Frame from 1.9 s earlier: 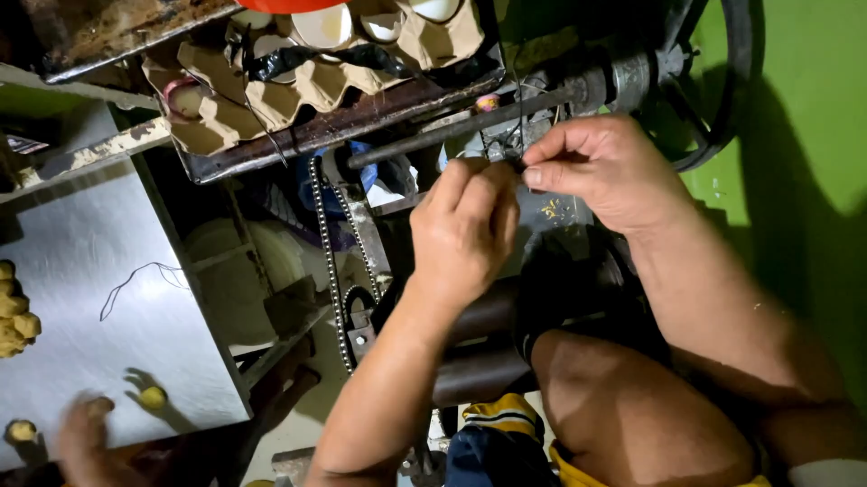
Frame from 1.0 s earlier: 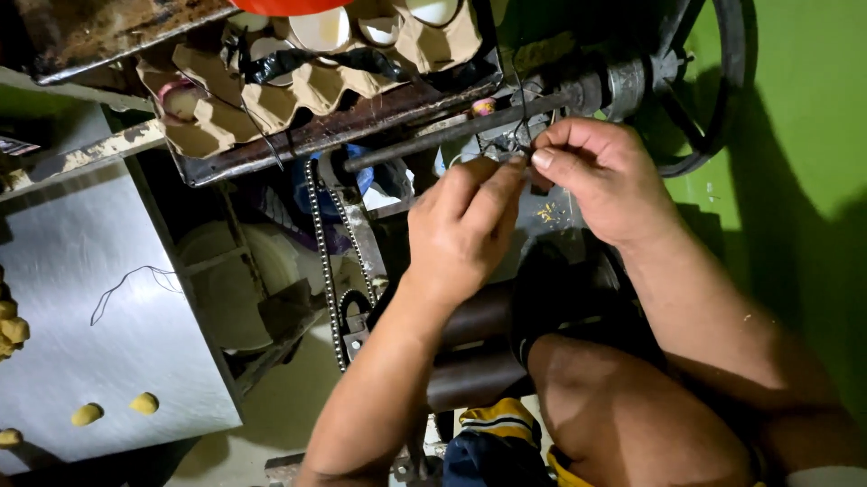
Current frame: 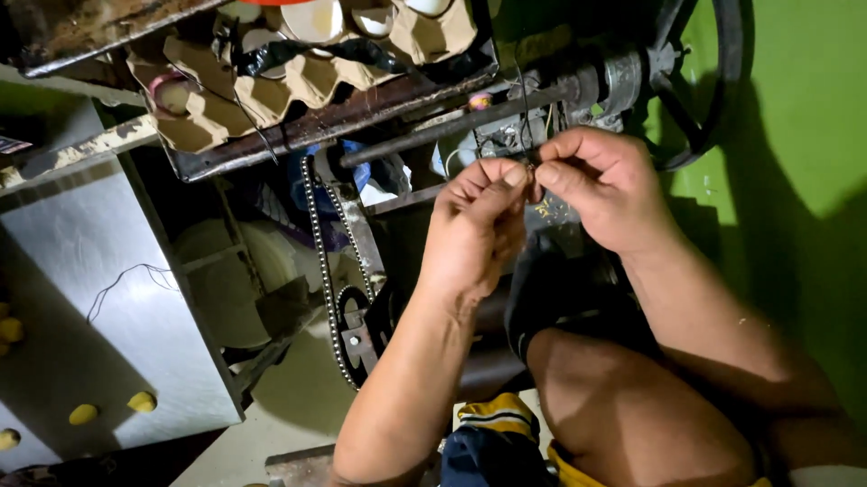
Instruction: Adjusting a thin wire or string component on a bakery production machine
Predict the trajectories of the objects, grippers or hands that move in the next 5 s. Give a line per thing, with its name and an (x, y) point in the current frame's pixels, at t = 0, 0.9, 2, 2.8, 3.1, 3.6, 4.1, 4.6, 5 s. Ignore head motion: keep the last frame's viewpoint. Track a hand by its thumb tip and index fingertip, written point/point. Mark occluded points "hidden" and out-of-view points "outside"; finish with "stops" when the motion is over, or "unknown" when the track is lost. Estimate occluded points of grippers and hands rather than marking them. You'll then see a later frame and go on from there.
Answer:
thin black electrical wire: (530, 154) (526, 149) (539, 144) (543, 143) (538, 144) (552, 134) (551, 136) (550, 130) (539, 139)
left hand: (522, 172)/(524, 182) (492, 179)/(492, 161) (510, 179)/(497, 157) (520, 175)/(510, 153) (544, 185)/(535, 179) (512, 198)/(520, 187) (549, 178)/(532, 175) (500, 143)/(536, 174) (530, 181)/(537, 165)
right hand: (534, 169)/(536, 168) (533, 160)/(532, 155) (544, 155)/(544, 159) (552, 157)/(548, 158) (542, 172)/(536, 172) (563, 143)/(562, 148) (565, 162)/(558, 158) (551, 140)/(555, 140) (551, 160)/(548, 161)

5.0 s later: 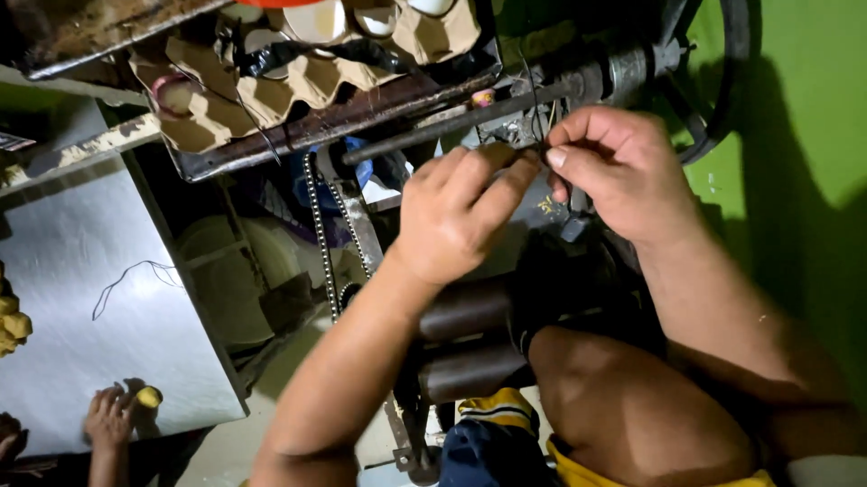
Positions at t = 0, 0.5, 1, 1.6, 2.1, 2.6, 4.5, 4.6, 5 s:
thin black electrical wire: (540, 138) (547, 140) (551, 143) (575, 139) (585, 124) (550, 142) hidden hidden (522, 161)
left hand: (531, 181)/(539, 164) (536, 157)/(537, 170) (540, 179)/(537, 190) (562, 163)/(566, 149) (490, 140)/(480, 123) (533, 167)/(538, 162) (206, 468)/(280, 443) (205, 467)/(276, 447) (514, 195)/(512, 166)
right hand: (552, 158)/(550, 159) (552, 153)/(553, 150) (564, 159)/(556, 158) (579, 157)/(587, 153) (583, 145)/(588, 135) (566, 154)/(565, 151) unknown

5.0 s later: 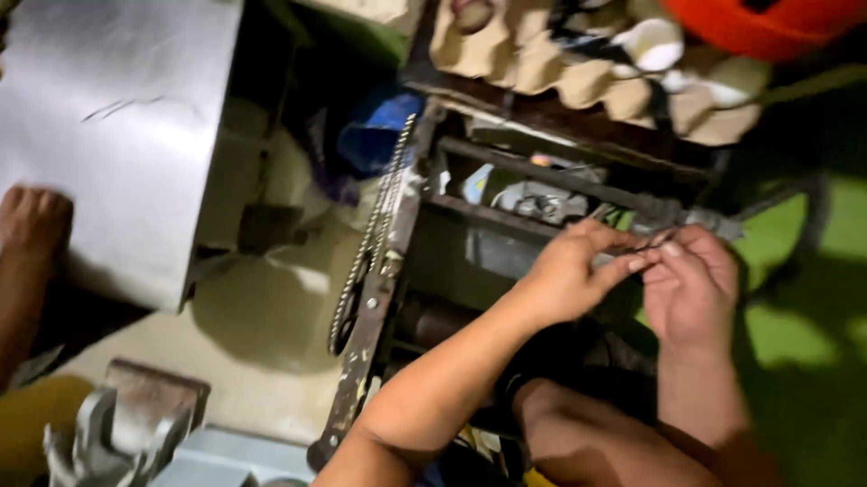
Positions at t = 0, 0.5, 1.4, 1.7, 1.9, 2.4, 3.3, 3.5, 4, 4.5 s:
thin black electrical wire: (650, 241) (637, 230) (617, 212) (674, 221) (718, 238) (733, 265) (759, 252) (687, 239) (630, 208) (618, 208)
strip of black electrical tape: (564, 19) (564, 19) (649, 68) (732, 222) (740, 260) (791, 275) (841, 253) outside (788, 278) (719, 288)
short loose piece of wire: (515, 81) (515, 81) (598, 118) (645, 212) (658, 230) (689, 272) hidden hidden hidden hidden
left hand: (637, 264)/(640, 240) (640, 275)/(639, 263) (611, 226)/(604, 204) (580, 202)/(657, 214) (696, 264)/(689, 265) (720, 293)/(690, 303) (746, 285)/(710, 300) (694, 283)/(665, 293) (590, 251)/(640, 228) (597, 215)/(600, 209)
right hand: (664, 247)/(665, 248) (585, 166)/(590, 132) (659, 88)/(671, 63) (711, 245)/(746, 230) (730, 274)/(750, 264) (814, 264)/(816, 260) outside outside (816, 262)/(814, 255) (721, 262)/(719, 254)

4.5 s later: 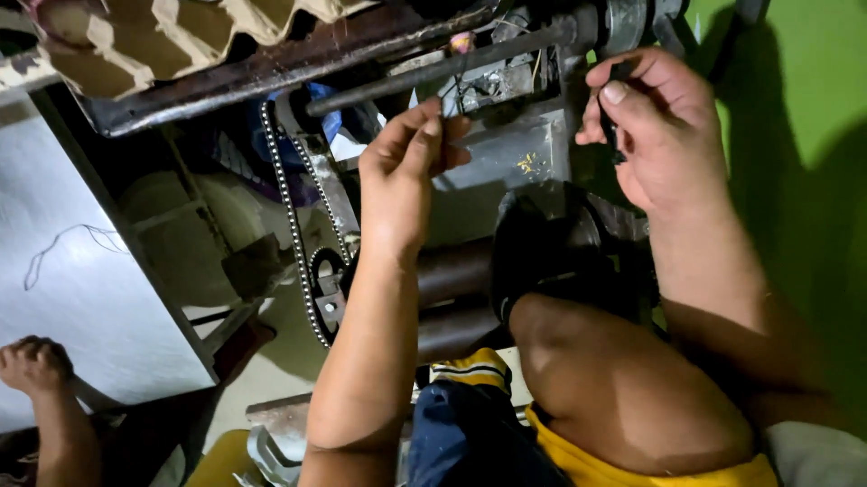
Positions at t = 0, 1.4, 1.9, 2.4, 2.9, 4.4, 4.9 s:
thin black electrical wire: (455, 97) (470, 116) (470, 118) (478, 113) (468, 116) (483, 117) (485, 117)
strip of black electrical tape: (611, 124) (482, 131) (481, 140) (495, 138) (485, 140) (495, 139) (504, 144)
left hand: (433, 122)/(443, 109) (453, 135)/(462, 150) (455, 131)/(459, 138) (467, 145)/(472, 128) (454, 137)/(458, 144) (475, 143)/(468, 154) (480, 144)/(475, 143)
right hand: (602, 89)/(596, 80) (475, 131)/(475, 125) (479, 137)/(477, 132) (494, 132)/(488, 125) (482, 133)/(474, 131) (502, 152)/(492, 126) (515, 151)/(497, 131)

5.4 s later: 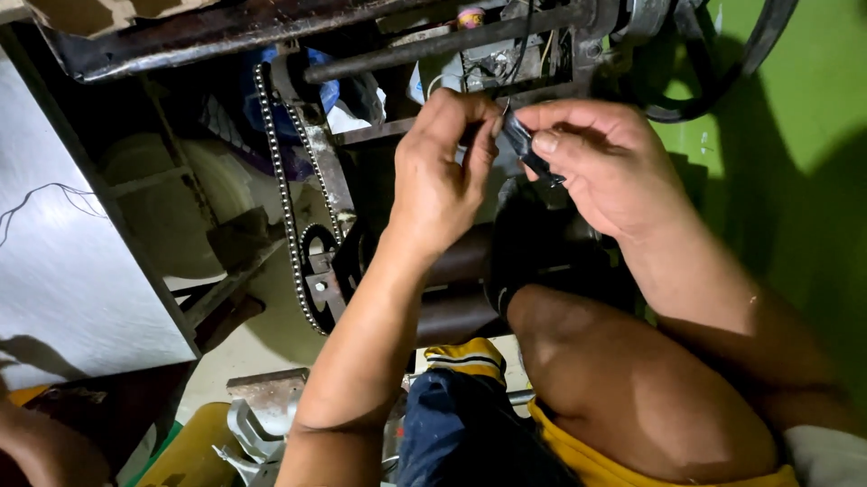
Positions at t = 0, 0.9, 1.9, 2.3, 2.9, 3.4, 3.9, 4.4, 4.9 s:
thin black electrical wire: (508, 97) (521, 84) (526, 93) (518, 84) (517, 86) hidden hidden hidden (481, 80)
strip of black electrical tape: (528, 149) (522, 119) (532, 113) (518, 101) (511, 117) hidden hidden hidden (509, 116)
left hand: (492, 120)/(495, 124) (504, 112)/(499, 139) (519, 126)/(519, 119) (505, 116)/(501, 122) (497, 102)/(505, 120) (518, 109)/(549, 100) (530, 93)/(527, 90) (521, 107)/(526, 94) (477, 100)/(465, 104)
right hand: (535, 143)/(522, 117) (514, 100)/(519, 88) (527, 133)/(524, 103) (534, 130)/(531, 93) (507, 146)/(530, 140) (498, 142)/(492, 102) unknown

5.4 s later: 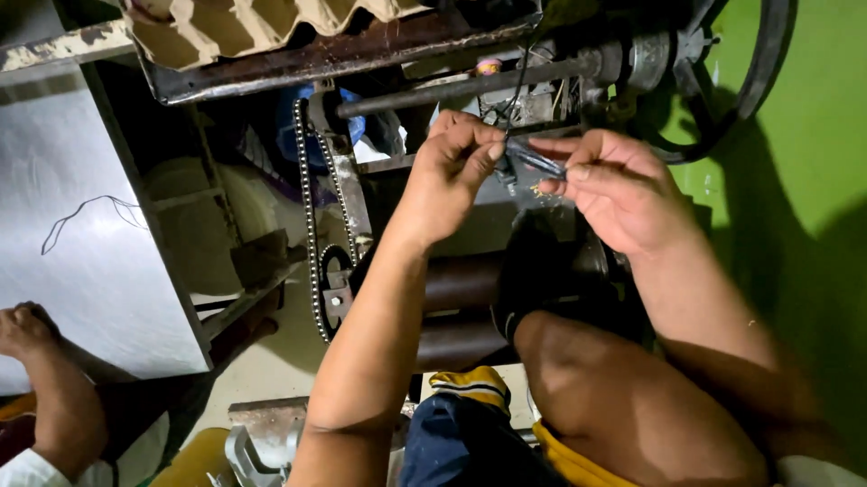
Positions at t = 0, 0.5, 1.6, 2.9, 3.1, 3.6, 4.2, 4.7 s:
thin black electrical wire: (509, 122) (509, 124) (503, 110) (525, 84) (516, 89) (511, 90) (509, 99) (497, 121)
strip of black electrical tape: (534, 158) (525, 165) (500, 107) hidden hidden (500, 118) (509, 130) (497, 149)
left hand: (500, 148)/(500, 149) (493, 156)/(495, 143) (499, 127)/(496, 144) (523, 114)/(516, 110) (517, 113)/(509, 113) (506, 95)/(517, 90) (511, 117)/(506, 112) (494, 125)/(504, 125)
right hand: (571, 172)/(576, 167) (559, 184)/(563, 178) (522, 112)/(524, 124) (527, 105)/(527, 101) (535, 101)/(518, 84) (529, 115)/(517, 88) (516, 133)/(491, 102) (515, 156)/(504, 128)

